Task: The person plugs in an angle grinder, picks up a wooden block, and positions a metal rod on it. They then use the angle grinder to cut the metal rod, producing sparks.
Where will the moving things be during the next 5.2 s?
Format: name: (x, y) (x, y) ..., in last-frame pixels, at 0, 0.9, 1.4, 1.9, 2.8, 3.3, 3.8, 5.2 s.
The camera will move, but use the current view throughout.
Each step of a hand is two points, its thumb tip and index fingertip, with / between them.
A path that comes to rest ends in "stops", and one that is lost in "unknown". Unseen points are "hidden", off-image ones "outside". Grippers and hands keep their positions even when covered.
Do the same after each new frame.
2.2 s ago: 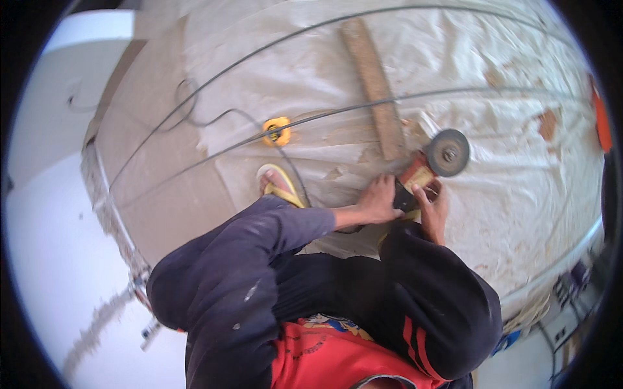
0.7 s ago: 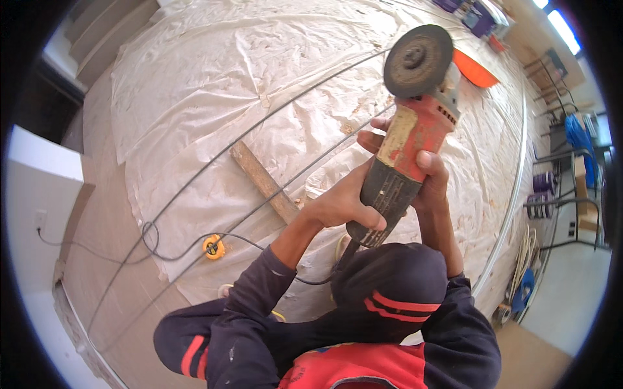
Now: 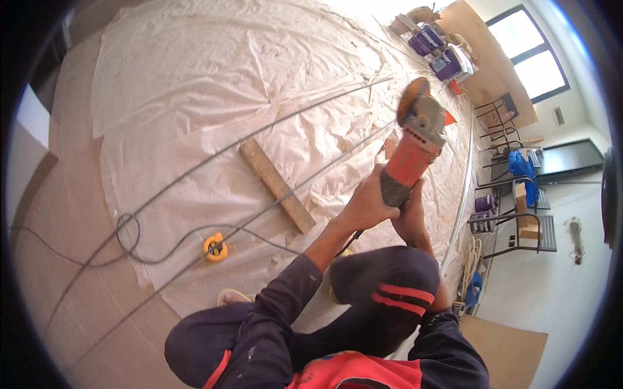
red corded angle grinder: (411, 156) (365, 192) (380, 195) (373, 194) (379, 190) (365, 171) (356, 186) (327, 218)
left hand: (398, 211)/(388, 172) (360, 229)/(342, 208) (376, 233)/(360, 207) (373, 234)/(359, 209) (377, 231)/(370, 211) (379, 200)/(347, 190) (369, 203)/(347, 195) (257, 219)/(253, 217)
right hand: (417, 180)/(388, 171) (379, 194)/(358, 185) (392, 196)/(372, 187) (386, 196)/(366, 190) (381, 211)/(360, 196) (350, 195)/(357, 184) (342, 220)/(352, 197) (337, 246)/(332, 220)

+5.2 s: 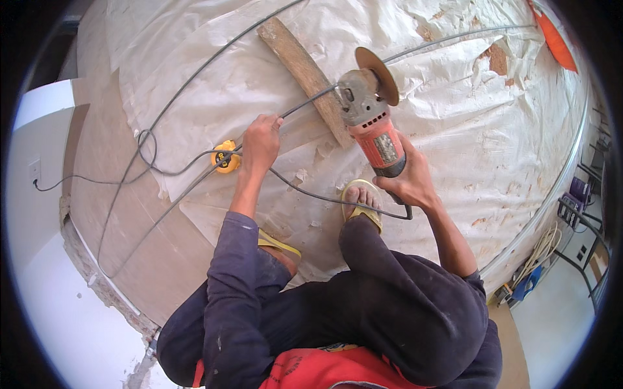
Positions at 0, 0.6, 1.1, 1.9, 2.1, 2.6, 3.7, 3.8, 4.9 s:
red corded angle grinder: (375, 131) (325, 122) (330, 119) (330, 120) (330, 121) (331, 120) (330, 120) (331, 122) (336, 118)
long thin metal rod: (300, 106) (290, 115) stops
left hand: (279, 120)/(277, 117) (344, 145)/(338, 130) (351, 145)/(340, 125) (348, 147)/(340, 129) (348, 147)/(340, 129) (348, 146)/(339, 129) (349, 148)/(342, 129) (349, 148)/(343, 129) (354, 146)/(347, 130)
right hand: (379, 179)/(385, 135) (344, 172)/(352, 129) (345, 166)/(354, 125) (345, 165)/(354, 127) (345, 165)/(354, 126) (346, 165)/(353, 127) (346, 167)/(353, 128) (346, 166)/(354, 129) (349, 166)/(359, 137)

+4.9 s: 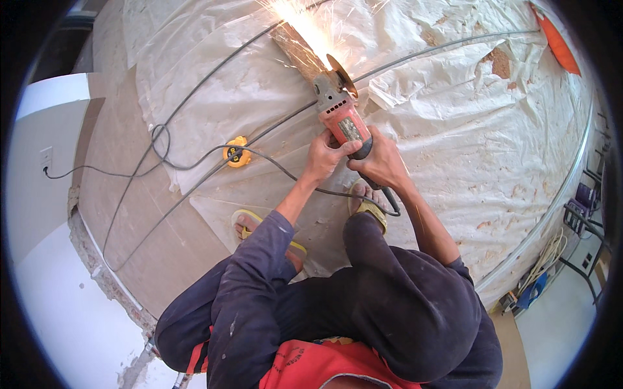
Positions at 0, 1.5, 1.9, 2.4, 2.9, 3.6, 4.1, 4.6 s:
red corded angle grinder: (342, 118) (381, 130) (351, 120) (337, 112) (338, 113) (343, 112) stops
long thin metal rod: (297, 112) (299, 110) (308, 105) (307, 107) stops
left hand: (358, 143)/(353, 129) (277, 127)/(270, 133) (284, 125)/(279, 120) (333, 134)/(325, 115) (338, 136)/(326, 119) (288, 119)/(276, 127) stops
right hand: (353, 162)/(364, 136) (383, 171)/(390, 146) (367, 165)/(373, 139) (355, 156)/(363, 133) stops

